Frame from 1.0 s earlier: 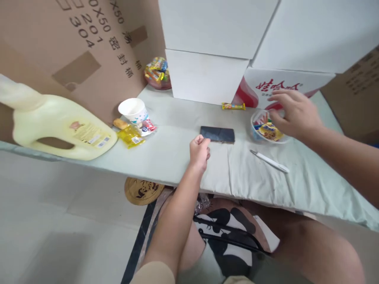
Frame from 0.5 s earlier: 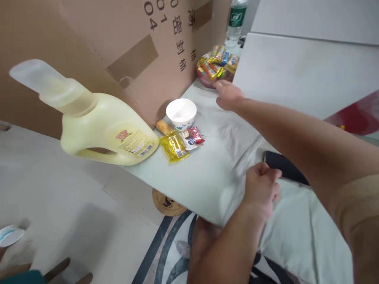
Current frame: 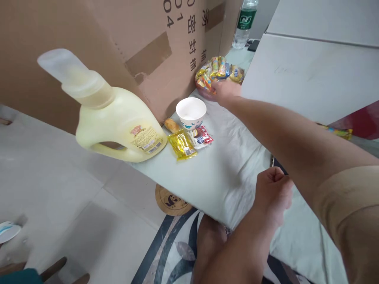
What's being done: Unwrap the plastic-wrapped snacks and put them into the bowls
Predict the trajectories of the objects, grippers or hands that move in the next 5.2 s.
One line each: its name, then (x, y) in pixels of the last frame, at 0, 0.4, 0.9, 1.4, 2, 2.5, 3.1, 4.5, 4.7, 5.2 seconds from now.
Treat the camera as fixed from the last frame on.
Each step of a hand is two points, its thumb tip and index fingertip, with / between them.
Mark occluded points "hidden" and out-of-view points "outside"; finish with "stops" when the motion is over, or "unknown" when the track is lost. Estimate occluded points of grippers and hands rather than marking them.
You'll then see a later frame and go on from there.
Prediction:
pink translucent plastic bowl: (216, 83) (210, 87) (265, 99) (310, 114) (313, 123) (357, 32) (217, 70) (214, 92) stops
bunch of colorful wrapped snacks: (218, 68) (209, 72) (276, 92) (301, 115) (299, 123) (286, 121) stops
left hand: (308, 175)/(274, 183) (305, 185)/(275, 187) (308, 190)/(282, 190) (320, 195)/(296, 195) (318, 193)/(298, 195) (314, 191)/(298, 196) (301, 184)/(284, 189) (322, 208)/(307, 207) (312, 202)/(302, 205) (350, 207)/(347, 208)

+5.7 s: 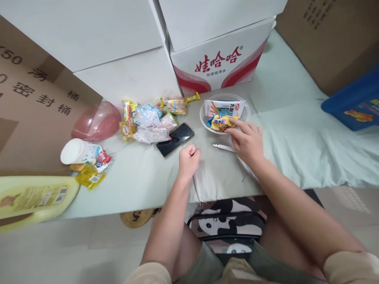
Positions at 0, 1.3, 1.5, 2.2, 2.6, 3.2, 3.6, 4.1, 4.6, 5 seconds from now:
white patterned paper bowl: (78, 152) (78, 152) (75, 154) (84, 89) (197, 106) (201, 111) stops
reddish-brown snack packet: (152, 135) (152, 135) (152, 135) (152, 135) (152, 135) (152, 135) (160, 134) (195, 158) (176, 155) (188, 152)
clear plastic wrap sheet: (152, 135) (152, 135) (152, 135) (152, 135) (152, 135) (152, 135) (160, 134) (195, 158) (176, 155) (188, 152)
white utility knife: (225, 148) (225, 148) (225, 148) (225, 148) (225, 148) (225, 148) (225, 148) (225, 148) (225, 148) (218, 154)
left hand: (197, 151)/(189, 157) (147, 156)/(140, 167) (106, 154)/(101, 156) (106, 127)/(109, 122) (200, 120)/(205, 120) (156, 140)/(150, 132) (162, 140)/(156, 139) (195, 164)/(186, 152) (173, 156)/(174, 150) (193, 161)/(182, 146)
right hand: (233, 134)/(224, 132) (217, 150)/(214, 143) (211, 155)/(207, 150) (213, 155)/(206, 150) (231, 141)/(227, 130) (230, 143)/(226, 139) (220, 146)/(215, 143) (204, 162)/(201, 152) (228, 150)/(226, 144) (221, 156)/(215, 152)

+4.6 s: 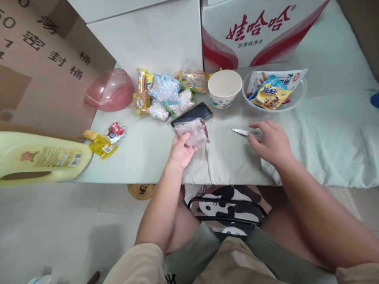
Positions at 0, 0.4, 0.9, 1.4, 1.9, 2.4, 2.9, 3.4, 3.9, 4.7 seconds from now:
reddish-brown snack packet: (192, 133) (205, 132) (205, 130) (211, 132) (216, 140) (223, 140) (220, 142) (214, 145) (238, 128) (294, 90)
clear plastic wrap sheet: (192, 133) (205, 132) (205, 130) (211, 131) (211, 139) (215, 140) (216, 158) (223, 160) (226, 155) (226, 158)
white utility knife: (246, 133) (239, 136) (245, 133) (260, 135) stops
left hand: (191, 132)/(190, 127) (209, 142)/(198, 124) (210, 139)/(200, 122) (212, 139)/(208, 132) (191, 133)/(185, 129) (200, 140)/(200, 140) (195, 147)/(195, 144) (202, 132)/(199, 140) (192, 129)/(190, 137) (194, 135)/(190, 138)
right hand: (248, 135)/(247, 128) (242, 139)/(234, 135) (246, 136)/(243, 132) (241, 139)/(236, 132) (249, 137)/(248, 136) (245, 143)/(241, 142) (240, 156)/(234, 156) (224, 157)/(214, 143) unknown

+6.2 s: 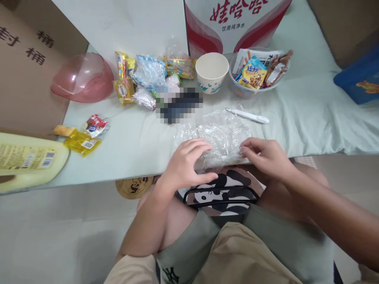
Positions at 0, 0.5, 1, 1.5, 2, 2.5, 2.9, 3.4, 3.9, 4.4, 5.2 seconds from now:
clear plastic wrap sheet: (216, 140) (214, 128) (218, 125) (214, 123) (213, 121) (213, 126) (212, 124) (207, 128) (211, 144) (225, 137) (213, 134)
left hand: (212, 168)/(212, 151) (177, 127)/(176, 130) (199, 140)/(199, 141) (194, 133)/(189, 134) (183, 125)/(178, 132) (174, 120)/(177, 129) (175, 114)/(173, 112) (182, 120)/(178, 107) (207, 131)/(200, 120) (177, 108)/(183, 112) (200, 127)/(200, 123)
right hand: (241, 148)/(239, 153) (252, 138)/(248, 118) (244, 128)/(241, 124) (240, 136)/(236, 124) (246, 126)/(241, 126) (245, 120)/(254, 103) (239, 125)/(243, 107) (219, 150)/(214, 135) (217, 146)/(214, 117) (225, 128)/(230, 129) (223, 128)/(216, 118)

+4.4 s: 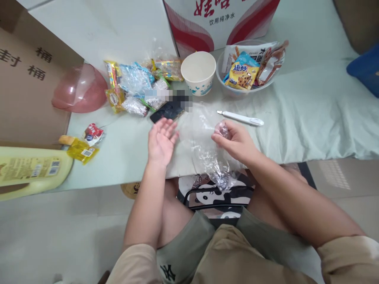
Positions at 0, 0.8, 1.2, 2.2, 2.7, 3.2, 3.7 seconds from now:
clear plastic wrap sheet: (210, 147) (201, 142) (202, 138) (198, 144) (202, 136) (199, 131) (202, 127)
left hand: (159, 119)/(169, 121) (187, 136)/(187, 131) (182, 142)/(187, 145) (182, 127)/(181, 129) (194, 137)/(192, 134) (188, 136)/(184, 131) (190, 139)/(183, 121)
right hand: (210, 137)/(216, 139) (209, 136)/(203, 125) (217, 137)/(216, 143) (216, 136)/(212, 129) (212, 128)/(216, 126) (216, 127)/(213, 123) (215, 131)/(223, 107)

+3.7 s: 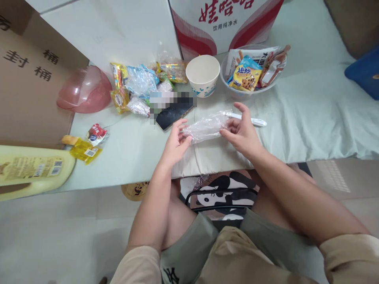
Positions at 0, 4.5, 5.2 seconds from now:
left hand: (194, 139)/(187, 121) (187, 140)/(187, 143) (187, 138)/(187, 142)

